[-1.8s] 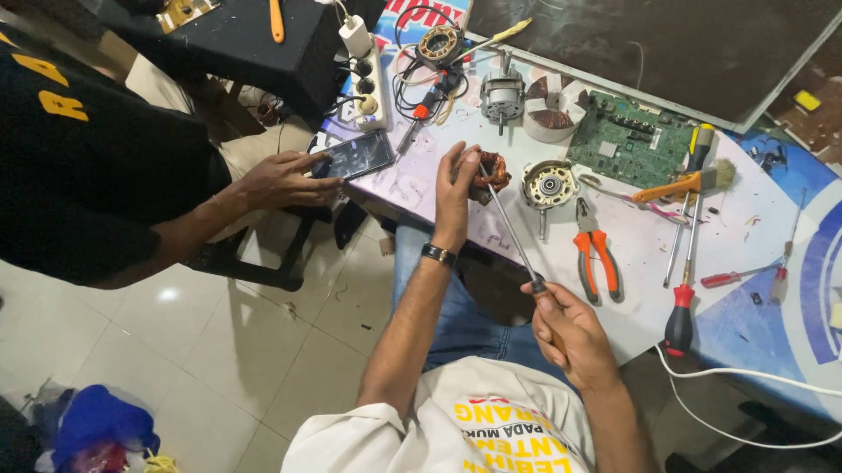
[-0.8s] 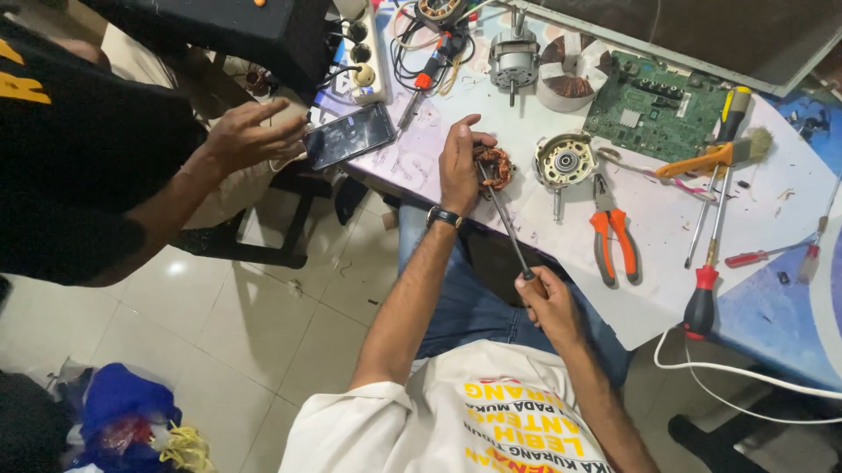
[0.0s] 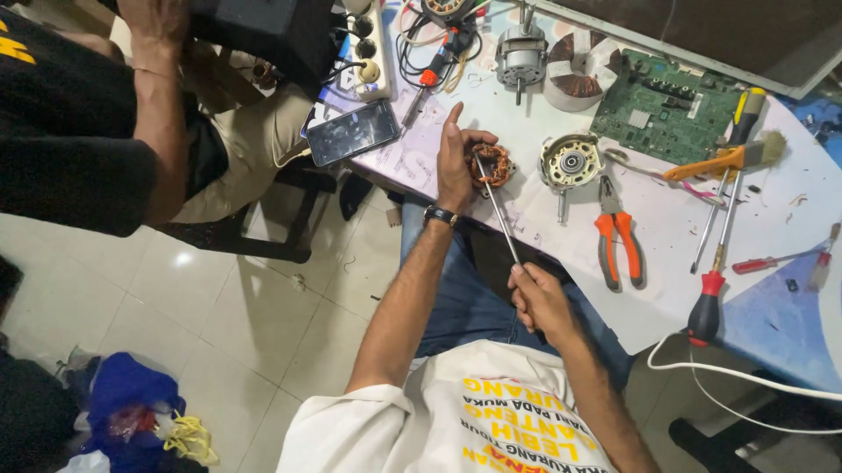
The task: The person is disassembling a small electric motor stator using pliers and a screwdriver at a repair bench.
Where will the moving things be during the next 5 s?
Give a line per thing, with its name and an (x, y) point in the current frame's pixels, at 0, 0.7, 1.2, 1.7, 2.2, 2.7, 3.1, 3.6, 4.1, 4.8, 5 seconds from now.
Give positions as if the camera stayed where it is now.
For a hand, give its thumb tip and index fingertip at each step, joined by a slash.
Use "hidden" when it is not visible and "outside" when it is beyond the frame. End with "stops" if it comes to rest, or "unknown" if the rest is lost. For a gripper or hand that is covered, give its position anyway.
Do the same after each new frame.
copper-wound motor stator: (489, 166) (504, 147) (504, 147) (488, 142) (480, 140) (476, 138) (476, 135) (477, 146) (496, 144) stops
long screwdriver with brown handle: (512, 247) (504, 229) (493, 205) (455, 172) (437, 174) (442, 187) (438, 177) (456, 177) (504, 214) (515, 222) (517, 219)
left hand: (447, 124)/(457, 101) (519, 319)/(549, 309) (530, 267)/(524, 255) (478, 168)/(467, 177) (456, 171)/(450, 193) (473, 229)/(467, 238) (458, 207)/(460, 218) (465, 192)/(463, 204) (563, 307)/(550, 247) (491, 155)/(477, 134) (490, 155)/(479, 135)
right hand: (518, 265)/(510, 283) (549, 252)/(508, 249) (592, 262)/(626, 240) (574, 234)/(600, 215) (482, 117)/(520, 105) (470, 123)/(481, 118) (474, 127)/(480, 112) (477, 129)/(494, 106) (512, 230)/(512, 214) (507, 258)/(513, 276) (512, 251)/(521, 272)

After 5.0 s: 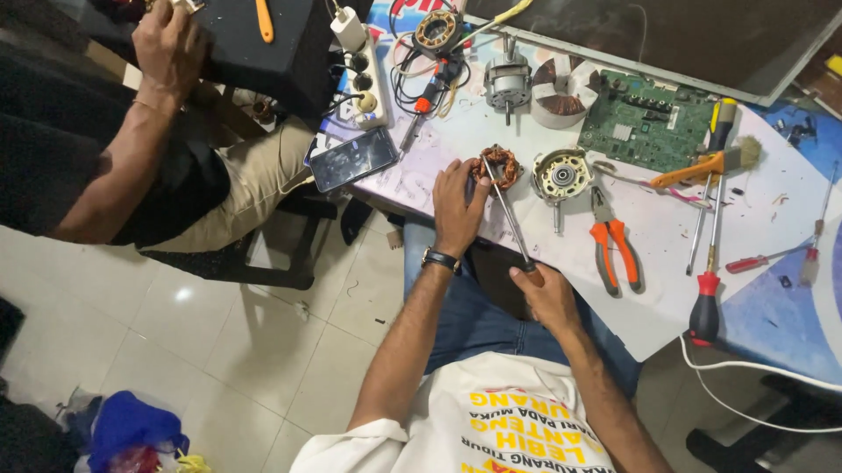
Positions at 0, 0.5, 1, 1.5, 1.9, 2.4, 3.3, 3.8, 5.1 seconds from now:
copper-wound motor stator: (496, 168) (498, 172) (498, 173) (497, 175) (500, 176) (490, 183) (465, 207) (458, 212) (450, 217)
long screwdriver with brown handle: (517, 238) (508, 244) (509, 239) (506, 246) (523, 256) (525, 250) (525, 250) (514, 266) (512, 270)
left hand: (488, 179)/(476, 161) (484, 177)/(478, 162) (486, 181)/(478, 165) (486, 182)/(477, 165) (511, 180)/(500, 142) (501, 210)/(501, 171) (483, 216)/(485, 209) (485, 207)/(478, 208) (462, 237)/(452, 176)
right hand: (515, 269)/(525, 289) (508, 266)/(501, 282) (511, 261)/(505, 284) (515, 267)/(502, 281) (528, 276)/(520, 278) (531, 280)/(539, 271) (553, 264)/(555, 258) (530, 288)/(533, 290) (536, 296)/(521, 302)

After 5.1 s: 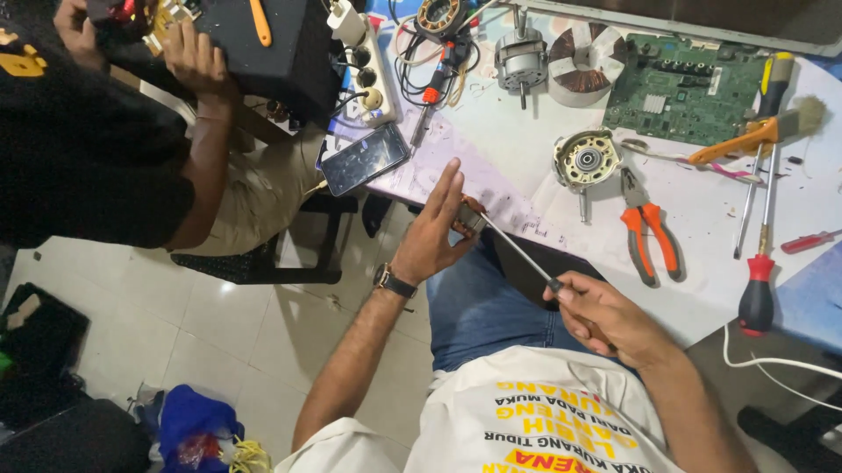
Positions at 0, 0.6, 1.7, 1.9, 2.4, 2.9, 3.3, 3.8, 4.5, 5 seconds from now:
copper-wound motor stator: (466, 217) (494, 178) (492, 176) (490, 183) (491, 173) (503, 180) (508, 177) (520, 177) (543, 162) (529, 181)
long screwdriver with brown handle: (535, 267) (549, 260) (532, 264) (542, 256) (529, 252) (550, 242) (546, 247) (557, 241) (545, 247) (552, 241)
left hand: (480, 235)/(463, 174) (451, 151)/(499, 132) (451, 152)/(496, 131) (459, 129)/(511, 146) (462, 139)/(495, 141) (498, 152)/(523, 141) (504, 160)/(509, 134) (509, 165)/(518, 153) (511, 148)/(544, 156) (497, 139)/(540, 161)
right hand: (562, 293)/(547, 300) (575, 317)/(559, 311) (535, 324)/(534, 315) (555, 315)/(550, 305) (535, 306)/(532, 303) (562, 295)/(559, 282) (568, 300)/(545, 296) (554, 307)/(555, 292) (549, 331)/(543, 313) (555, 293)/(574, 304)

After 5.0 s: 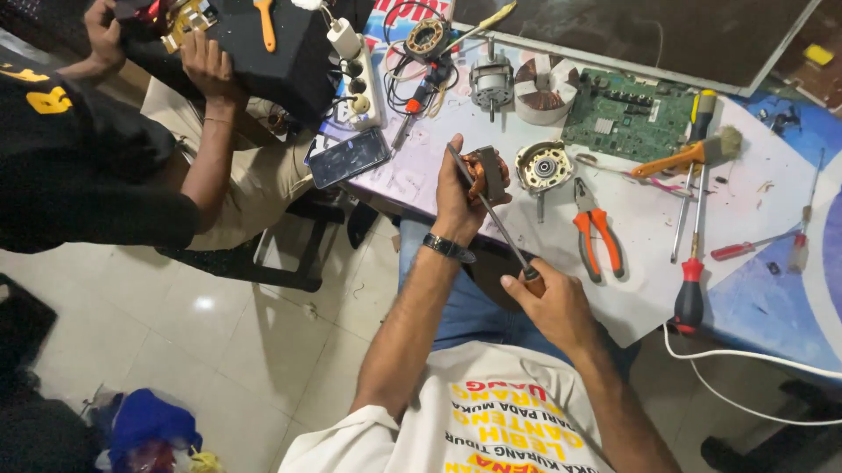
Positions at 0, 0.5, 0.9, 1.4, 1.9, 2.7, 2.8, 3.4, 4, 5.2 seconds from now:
copper-wound motor stator: (484, 176) (485, 181) (497, 173) (490, 181) (493, 183) (419, 146) (421, 148) (417, 153) (420, 162) (421, 154)
long screwdriver with brown handle: (504, 233) (500, 244) (518, 237) (515, 238) (520, 239) (526, 248) (513, 243) (507, 246) (505, 250) (510, 253)
left hand: (458, 136)/(495, 160) (475, 130)/(505, 163) (493, 119)/(520, 152) (482, 134)/(505, 157) (488, 134)/(504, 159) (386, 133)/(394, 135) (391, 140)/(398, 129) (374, 148)/(415, 134) (390, 148)/(429, 144) (396, 141)/(411, 129)
right hand: (504, 279)/(521, 291) (513, 301)/(536, 309) (524, 285)/(549, 295) (527, 268)/(557, 280) (532, 265)/(564, 275) (539, 299)/(539, 291) (534, 301)/(531, 285) (527, 301)/(522, 280) (527, 296)/(514, 278) (524, 298)/(527, 272)

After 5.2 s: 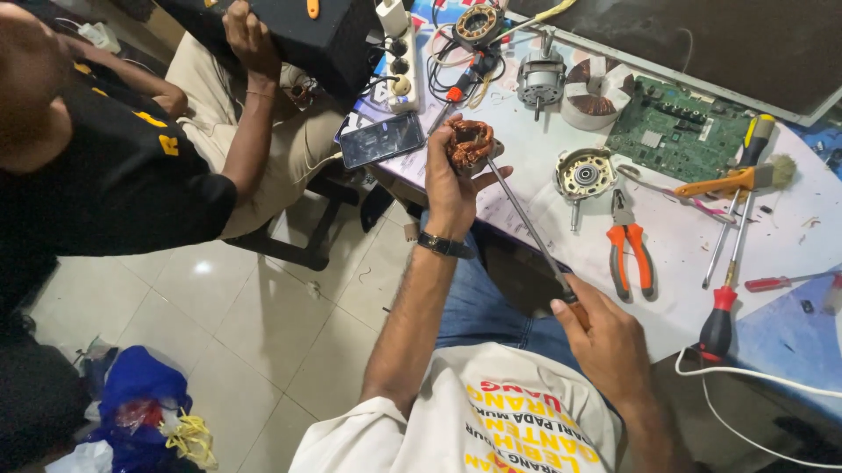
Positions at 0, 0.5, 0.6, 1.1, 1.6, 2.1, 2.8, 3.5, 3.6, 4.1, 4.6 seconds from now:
copper-wound motor stator: (470, 145) (467, 142) (466, 142) (461, 136) (466, 139) (465, 134) (521, 168) (505, 181) (504, 186) (510, 202) (518, 205)
long screwdriver with brown handle: (547, 258) (536, 254) (541, 254) (512, 254) (526, 257) (510, 248) (534, 206) (520, 211) (518, 215) (527, 228) (536, 239)
left hand: (448, 128)/(462, 117) (443, 117)/(470, 115) (447, 119)/(464, 115) (439, 112)/(453, 104) (443, 116)/(459, 112) (440, 113)/(458, 112) (479, 133)/(516, 129) (490, 186)/(471, 154) (497, 204)/(479, 164) (517, 225)/(492, 179) (527, 227)/(508, 182)
right hand: (558, 306)/(563, 279) (559, 311)/(541, 290) (561, 312)/(552, 286) (514, 304)/(511, 284) (529, 307)/(533, 276) (506, 301)/(503, 274) (515, 266)/(515, 245) (513, 248)/(513, 230) (513, 251)/(513, 234) (531, 262)/(527, 256) (544, 268)/(549, 286)

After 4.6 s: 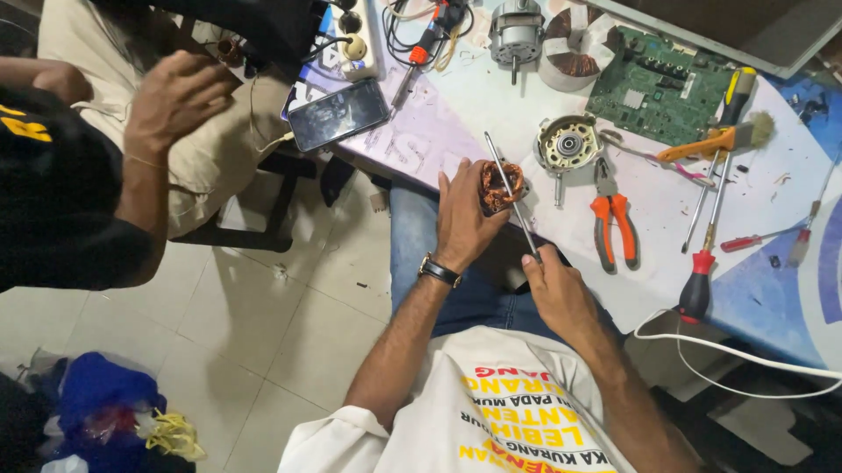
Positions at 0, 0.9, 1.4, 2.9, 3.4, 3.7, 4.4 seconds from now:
copper-wound motor stator: (501, 187) (488, 199) (488, 221) (488, 208) (496, 209) (454, 170) (433, 156)
long screwdriver with brown handle: (521, 222) (519, 229) (529, 238) (517, 235) (524, 238) (520, 261) (527, 267)
left hand: (512, 210)/(489, 161) (442, 175)/(506, 191) (459, 176)/(514, 195) (515, 225)/(497, 191) (512, 232)/(502, 185) (447, 166)/(469, 155) (395, 138)/(459, 159)
right hand: (532, 253)/(537, 270) (552, 273)/(551, 283) (564, 264)/(561, 263) (526, 262)/(519, 294) (536, 264)/(519, 306) (534, 300)/(527, 317) (546, 316)/(539, 291)

